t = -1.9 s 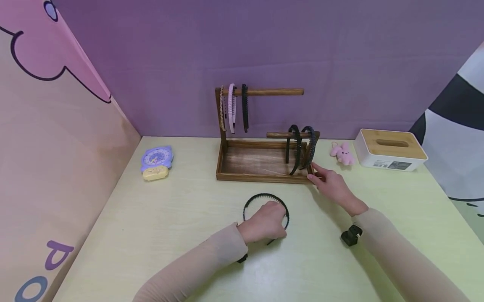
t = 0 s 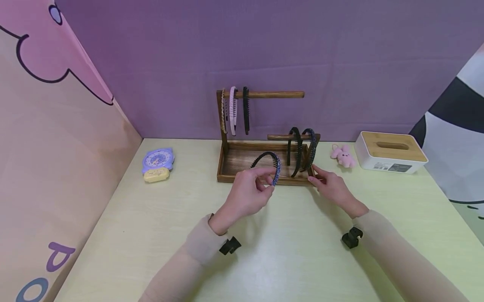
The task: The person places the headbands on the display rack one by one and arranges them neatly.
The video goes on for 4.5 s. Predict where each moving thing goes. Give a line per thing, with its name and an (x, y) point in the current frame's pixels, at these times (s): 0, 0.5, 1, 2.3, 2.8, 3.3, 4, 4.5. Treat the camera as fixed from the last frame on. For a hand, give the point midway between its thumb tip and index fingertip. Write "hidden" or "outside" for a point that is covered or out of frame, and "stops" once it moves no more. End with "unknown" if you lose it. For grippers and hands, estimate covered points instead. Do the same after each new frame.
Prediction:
black toothed headband with blue rhinestones: (270, 160) (267, 138) (272, 135) (282, 142) stops
left hand: (283, 179) (280, 159) (280, 158) (288, 165) stops

